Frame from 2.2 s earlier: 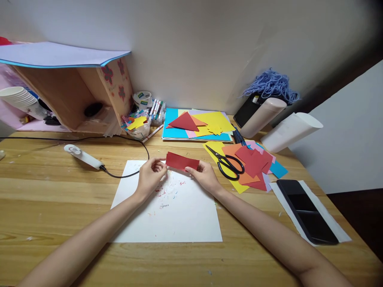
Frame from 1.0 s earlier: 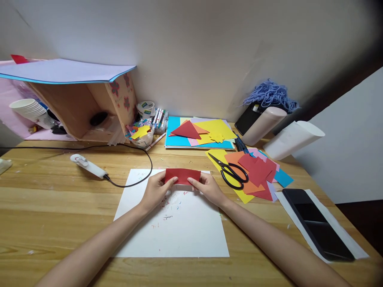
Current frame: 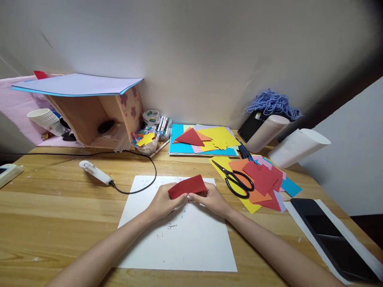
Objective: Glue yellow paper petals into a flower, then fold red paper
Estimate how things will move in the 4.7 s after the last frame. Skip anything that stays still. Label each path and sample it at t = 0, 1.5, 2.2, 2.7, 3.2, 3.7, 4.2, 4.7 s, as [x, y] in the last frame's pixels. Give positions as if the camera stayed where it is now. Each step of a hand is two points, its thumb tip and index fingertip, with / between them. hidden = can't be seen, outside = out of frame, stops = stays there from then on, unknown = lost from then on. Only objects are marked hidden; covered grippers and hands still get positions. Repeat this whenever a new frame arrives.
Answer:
red square paper: [187, 187] [186, 185] [188, 188] [194, 182] [190, 188] [183, 183] [184, 186] [184, 177]
left hand: [187, 193]/[188, 192] [186, 194]/[186, 192] [188, 196]/[190, 190] [182, 191]/[182, 192] [189, 196]/[188, 196] [185, 190]/[180, 194] [185, 193]/[185, 186] [178, 179]/[183, 188]
right hand: [191, 195]/[189, 194] [195, 191]/[191, 191] [191, 199]/[191, 197] [194, 191]/[194, 188] [192, 197]/[189, 193] [196, 188]/[197, 189] [202, 179]/[201, 180] [197, 188]/[197, 190]

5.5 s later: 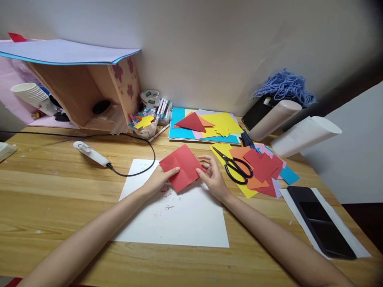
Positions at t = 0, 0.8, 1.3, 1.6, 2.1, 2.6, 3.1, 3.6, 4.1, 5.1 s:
red square paper: [181, 167] [185, 170] [185, 169] [186, 172] [186, 172] [187, 177] [187, 178] [188, 174] stops
left hand: [180, 168]/[181, 164] [185, 174]/[191, 174] [184, 170]/[185, 173] [184, 172]/[186, 175] [184, 171]/[185, 173] [183, 172]/[184, 174] [183, 173]/[183, 177] [183, 171]/[182, 177] [181, 170]/[182, 175] [181, 169]/[181, 174]
right hand: [199, 169]/[198, 161] [194, 171]/[192, 170] [194, 169]/[196, 166] [196, 166]/[197, 166] [196, 166]/[199, 169] [194, 169]/[197, 173] [194, 168]/[196, 173] [187, 177]/[186, 176] [187, 175]/[186, 176] [197, 165]/[191, 173]

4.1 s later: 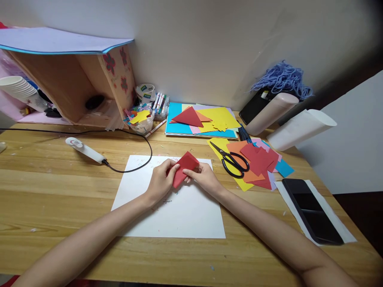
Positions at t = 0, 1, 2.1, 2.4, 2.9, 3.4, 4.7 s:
red square paper: [185, 168] [183, 167] [185, 173] [185, 179] [183, 178] [182, 175] [189, 163]
left hand: [178, 165]/[179, 170] [177, 164]/[178, 169] [178, 165]/[177, 170] [183, 172]/[184, 177] [180, 170]/[178, 176] [177, 169]/[176, 173] [177, 172]/[180, 172]
right hand: [184, 170]/[183, 171] [194, 159]/[188, 168] [189, 165]/[189, 168] [187, 171]/[186, 173] [193, 164]/[192, 166] [191, 165]/[189, 167] [198, 158]/[193, 157]

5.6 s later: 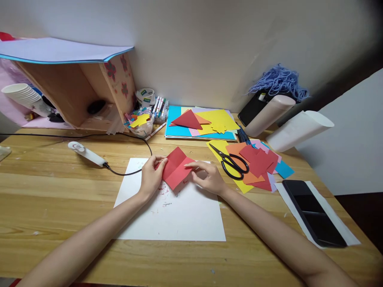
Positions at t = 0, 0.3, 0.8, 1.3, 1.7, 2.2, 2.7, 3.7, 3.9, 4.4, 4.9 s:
red square paper: [178, 167] [176, 173] [174, 167] [175, 168] [175, 168] [176, 169] [176, 168] [174, 168] [175, 169] [171, 169] [182, 178]
left hand: [166, 159]/[166, 160] [170, 164]/[170, 159] [170, 180]/[169, 182] [171, 176]/[165, 179] [171, 176]/[166, 177] [171, 176]/[167, 176] [171, 177]/[174, 175] [163, 189]/[174, 181] [156, 190]/[169, 184] [167, 189]/[167, 180] [175, 170]/[176, 164]
right hand: [193, 172]/[186, 168] [190, 179]/[188, 179] [183, 176]/[184, 177] [185, 175]/[191, 177] [186, 174]/[193, 177] [186, 173]/[190, 175] [185, 174]/[189, 171] [187, 187]/[179, 184] [194, 179]/[188, 181] [189, 178]/[183, 175] [191, 161]/[191, 164]

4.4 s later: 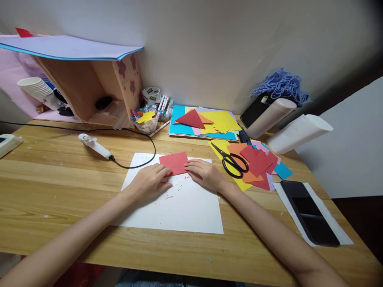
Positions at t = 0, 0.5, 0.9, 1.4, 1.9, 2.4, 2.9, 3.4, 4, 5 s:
red square paper: [174, 163] [184, 172] [186, 171] [183, 173] [184, 174] [185, 174] [185, 174] [181, 173] [181, 174] [183, 175]
left hand: [170, 182]/[170, 174] [178, 164]/[179, 159] [180, 172]/[182, 166] [180, 172]/[182, 166] [178, 171]/[183, 165] [179, 171]/[183, 164] [177, 173]/[183, 164] [177, 167]/[175, 161] [177, 167]/[170, 164] [176, 172]/[183, 168]
right hand: [191, 173]/[185, 170] [194, 156]/[193, 160] [192, 164]/[190, 162] [191, 171]/[183, 167] [191, 171]/[183, 168] [193, 172]/[189, 174] [198, 176]/[203, 179] [193, 172]/[186, 171] stops

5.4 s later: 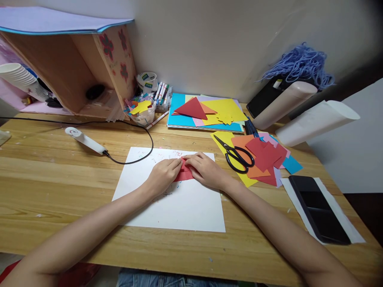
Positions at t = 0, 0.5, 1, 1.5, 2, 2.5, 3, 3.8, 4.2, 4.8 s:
red square paper: [184, 171] [184, 172] [184, 171] [184, 171] [182, 170] [182, 169] [182, 165] [182, 162] stops
left hand: [176, 168]/[183, 165] [177, 170]/[184, 165] [178, 173]/[185, 165] [178, 178]/[185, 165] [177, 180]/[178, 175] [180, 169]/[176, 161] [173, 167]/[177, 165] [178, 165]/[174, 168] [177, 164]/[173, 168] [177, 164]/[172, 166]
right hand: [192, 169]/[184, 167] [192, 169]/[184, 167] [189, 168]/[182, 162] [186, 166]/[182, 164] [185, 167]/[183, 164] [185, 171]/[183, 162] [192, 165]/[189, 166] [189, 163]/[192, 166] [188, 162]/[193, 165] [189, 163]/[191, 162]

